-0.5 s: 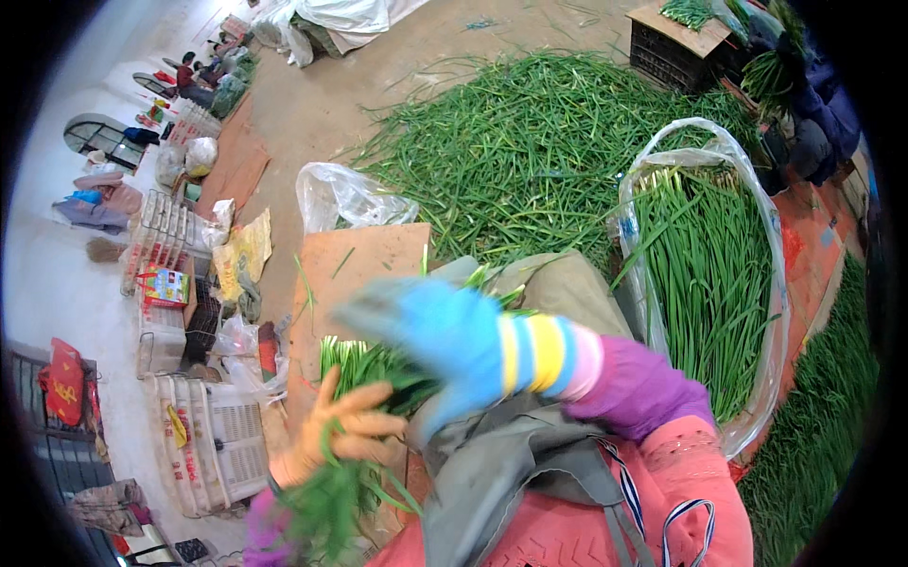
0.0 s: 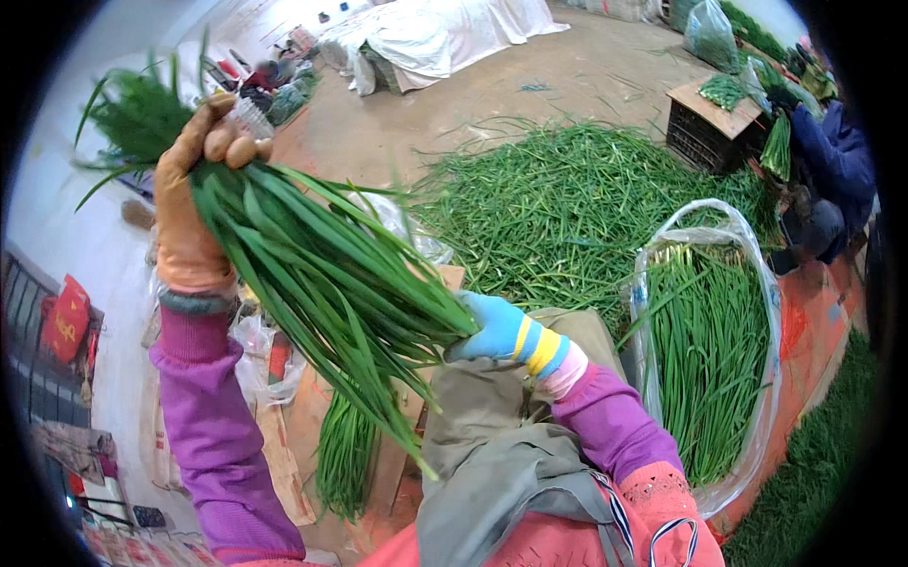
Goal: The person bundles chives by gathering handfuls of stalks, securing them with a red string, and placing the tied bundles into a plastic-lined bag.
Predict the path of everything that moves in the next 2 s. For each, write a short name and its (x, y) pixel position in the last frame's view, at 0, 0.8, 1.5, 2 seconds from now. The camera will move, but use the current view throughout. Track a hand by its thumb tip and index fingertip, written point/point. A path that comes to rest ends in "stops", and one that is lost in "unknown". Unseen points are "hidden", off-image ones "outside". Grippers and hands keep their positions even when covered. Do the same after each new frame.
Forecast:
large bunch of green chives: (301, 248) (239, 256) (327, 262) (407, 294)
left hand: (199, 111)/(227, 99) (140, 129)/(170, 108) (334, 141)/(347, 135) (326, 356)/(370, 330)
right hand: (448, 357)/(444, 305) (470, 309)/(452, 300) (314, 315)/(305, 247) (390, 261)/(378, 260)

